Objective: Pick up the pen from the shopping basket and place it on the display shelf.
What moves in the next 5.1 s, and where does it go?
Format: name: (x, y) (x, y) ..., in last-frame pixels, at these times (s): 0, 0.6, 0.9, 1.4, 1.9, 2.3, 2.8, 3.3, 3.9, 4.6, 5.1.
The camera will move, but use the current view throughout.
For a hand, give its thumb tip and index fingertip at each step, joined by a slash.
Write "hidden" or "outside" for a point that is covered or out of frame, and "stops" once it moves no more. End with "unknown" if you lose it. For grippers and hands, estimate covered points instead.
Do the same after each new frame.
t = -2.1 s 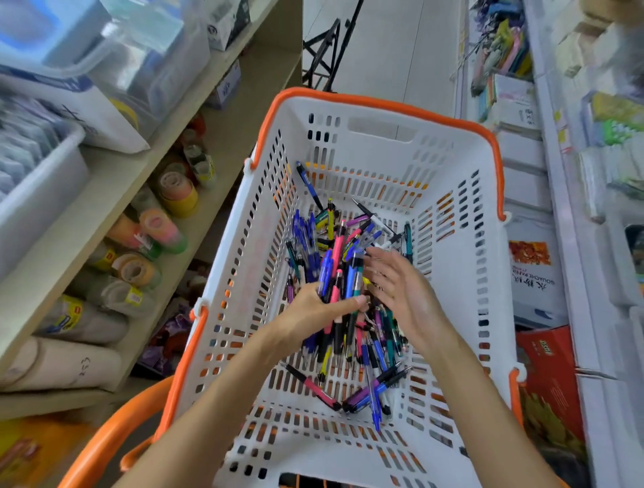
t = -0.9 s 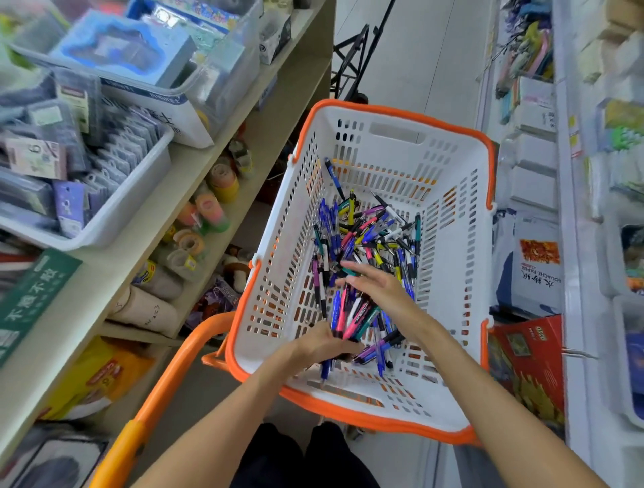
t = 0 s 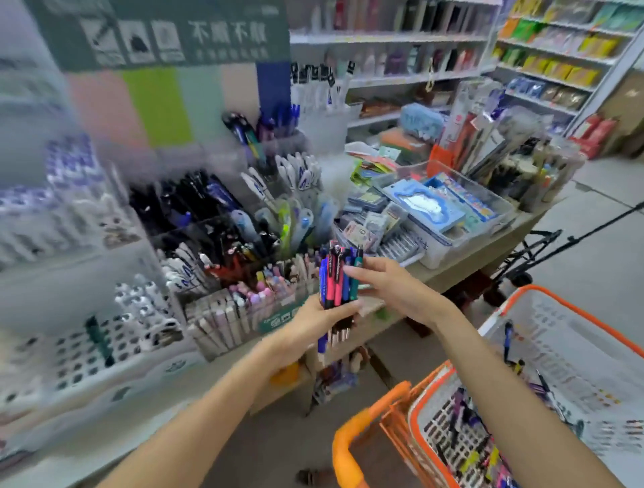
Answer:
bunch of blue, pink and assorted pens: (337, 290) (219, 199) (183, 198) (120, 215) (121, 220) (136, 209) (141, 186) (218, 183) (211, 175) (238, 172) (233, 167)
teal and black pen: (356, 277) (250, 193) (235, 101) (132, 143) (125, 162) (129, 166) stops
translucent blue pen: hidden hidden hidden (153, 201) (153, 201) (154, 179) (191, 158) (314, 106) (294, 123) hidden hidden
left hand: (362, 304)/(363, 297) (238, 202)/(247, 199) (208, 201)/(209, 207) (139, 210)/(164, 230) (146, 210)/(169, 223) (154, 193)/(171, 191) (165, 184)/(177, 178) (242, 179)/(255, 178) (235, 166)/(250, 168) (261, 179)/(247, 174) (241, 134)/(266, 147)
right hand: (343, 271)/(333, 271) (240, 174)/(244, 186) (240, 87)/(238, 84) (118, 131)/(135, 132) (104, 145)/(140, 158) (141, 164)/(160, 175) (195, 133)/(194, 135) (322, 87)/(325, 90) (291, 119)/(303, 126) (213, 150)/(236, 167) (252, 148)/(240, 153)

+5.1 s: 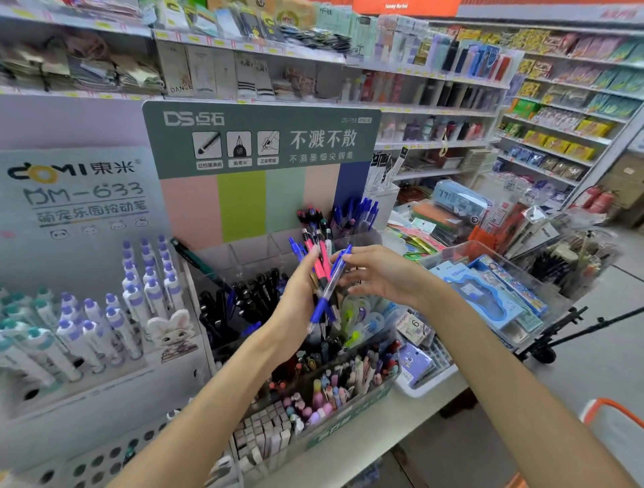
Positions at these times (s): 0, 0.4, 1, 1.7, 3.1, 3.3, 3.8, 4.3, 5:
bunch of blue, pink and assorted pens: (316, 277) (307, 271) (309, 277) (331, 279) (299, 270) (300, 271) (292, 277) (241, 276) (240, 275)
translucent blue pen: (331, 285) (401, 212) (364, 216) hidden hidden hidden hidden hidden hidden
translucent blue pen: (300, 257) (294, 255) (297, 267) (325, 267) (359, 215) (359, 215) hidden hidden hidden
white and black pen: hidden hidden hidden hidden (313, 254) (315, 256) (311, 262) (281, 219) (269, 237)
pink and black pen: hidden hidden hidden hidden (292, 261) (293, 263) (283, 267) (236, 268) (231, 265)
left hand: (333, 247)/(350, 254) (319, 255)/(326, 272) (324, 261)/(333, 276) (346, 288)/(328, 268) (315, 259)/(322, 271) (317, 265)/(323, 275) (313, 270)/(322, 275) (259, 270)/(263, 268) (256, 261)/(264, 255)
right hand: (338, 257)/(325, 262) (429, 209)/(420, 205) (362, 208)/(372, 217) (319, 245)/(348, 267) (354, 213)/(364, 208) (356, 214)/(370, 195) (313, 245)/(308, 247) (289, 201)/(302, 191) (291, 219)/(288, 213)

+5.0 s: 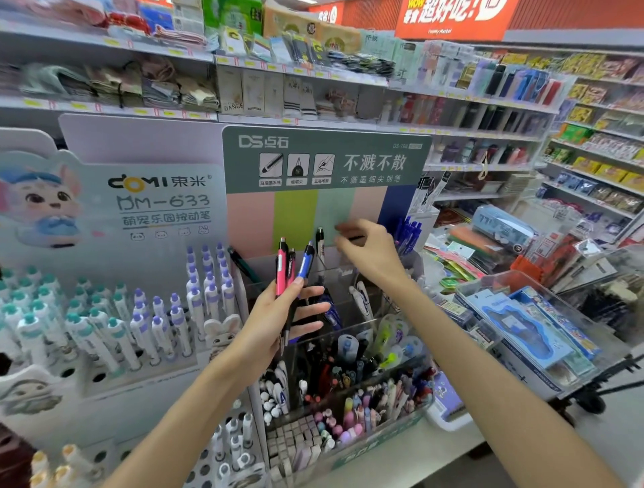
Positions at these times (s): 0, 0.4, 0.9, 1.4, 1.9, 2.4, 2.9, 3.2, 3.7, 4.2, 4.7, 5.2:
bunch of blue, pink and assorted pens: (288, 287) (297, 277) (278, 279) (276, 286) (290, 280) (278, 280) (285, 278) (306, 276) hidden hidden hidden hidden
blue and black pen: (301, 277) (332, 256) (331, 253) (326, 250) (326, 250) (326, 250) hidden hidden hidden hidden hidden hidden
pink and black pen: hidden hidden (287, 267) (288, 276) (354, 240) (337, 243) (332, 254) stops
yellow and black pen: hidden hidden hidden (279, 279) (297, 267) (287, 267) (292, 267) (316, 269) (351, 228) (325, 257) stops
pink and black pen: (281, 277) (295, 267) (276, 271) (268, 276) (286, 270) (275, 271) (282, 265) (307, 268) (286, 256) (295, 268) (365, 219) hidden
left hand: (304, 275)/(311, 270) (314, 267)/(327, 262) (297, 271)/(308, 271) (288, 274)/(291, 286) (304, 269)/(321, 267) (295, 268)/(311, 265) (296, 265)/(314, 264) (312, 264)/(326, 270) (288, 258)/(307, 259) (301, 262)/(308, 254) (321, 264)/(322, 237) (284, 271)/(305, 261)
right hand: (337, 237)/(333, 230) (343, 235)/(340, 231) (331, 239)/(338, 231) (325, 239)/(333, 236) (366, 222)/(358, 221) (340, 231)/(348, 227) (333, 235)/(333, 232) (324, 249)/(321, 244) (361, 206)/(367, 193) (326, 222)/(324, 215) (370, 198)/(375, 180) (324, 249)/(325, 231)

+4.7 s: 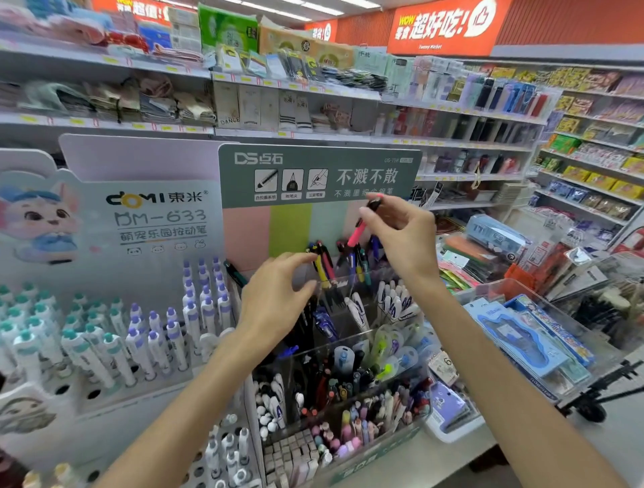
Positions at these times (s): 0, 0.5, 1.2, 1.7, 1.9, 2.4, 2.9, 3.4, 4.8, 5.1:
left hand: (316, 276)/(317, 249) (279, 284)/(300, 273) (387, 343)/(393, 331) outside outside outside outside outside outside outside
right hand: (362, 212)/(366, 193) (318, 261)/(320, 243) (423, 347)/(416, 338) outside outside outside outside outside outside outside

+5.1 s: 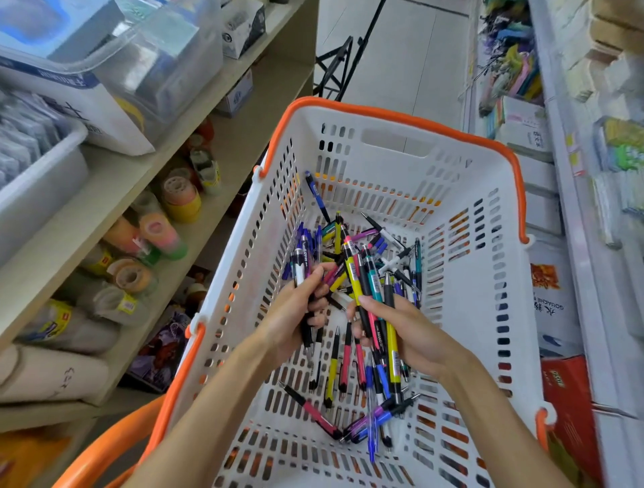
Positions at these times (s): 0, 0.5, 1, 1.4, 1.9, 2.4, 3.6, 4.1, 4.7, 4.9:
bunch of black-grip assorted pens: (302, 292) (300, 290) (291, 293) (306, 305) (317, 339) (330, 365) (307, 297) (303, 303) (313, 316) (313, 315)
bunch of yellow, pink and teal pens: (372, 307) (361, 329) (377, 335) (380, 331) (410, 343) (403, 338) (367, 319) hidden hidden hidden
yellow and black pen: (391, 337) (383, 357) (398, 356) (399, 352) (436, 356) (424, 353) (390, 346) (397, 336) (350, 298) (342, 304)
white and black pen: hidden hidden hidden hidden hidden hidden (344, 290) (317, 296) (324, 304) (326, 299)
pink and black pen: (368, 314) (357, 341) (357, 333) (358, 318) (379, 355) (355, 369) (313, 262) hidden hidden hidden
left hand: (325, 268)/(339, 268) (333, 265)/(340, 299) (298, 264)/(313, 289) (328, 264)/(346, 283) (357, 332)/(344, 355) (372, 362)/(380, 381) (327, 266)/(335, 293) (317, 270)/(327, 289) (325, 271)/(341, 293) (329, 273)/(347, 290)
right hand: (353, 299)/(341, 293) (337, 319)/(320, 314) (347, 318)/(339, 317) (351, 308)/(350, 322) (375, 343)/(382, 346) (368, 331)/(367, 335) (345, 312)/(328, 314) (372, 291)/(363, 327) (339, 300)/(342, 291) (339, 317)/(334, 293)

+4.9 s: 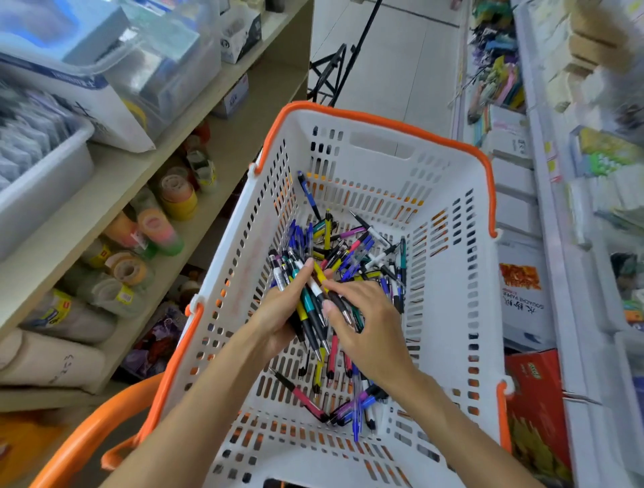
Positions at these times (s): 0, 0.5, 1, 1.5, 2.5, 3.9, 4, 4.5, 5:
bunch of black-grip assorted pens: (302, 302) (215, 309) hidden hidden hidden hidden hidden hidden hidden
yellow and black pen: (328, 290) (240, 304) hidden hidden hidden hidden hidden hidden hidden
white and black pen: (314, 287) (226, 279) hidden hidden hidden hidden hidden hidden hidden
left hand: (317, 262)/(334, 279) (254, 258)/(272, 300) unknown
right hand: (325, 300)/(322, 280) (296, 226)/(279, 241) unknown

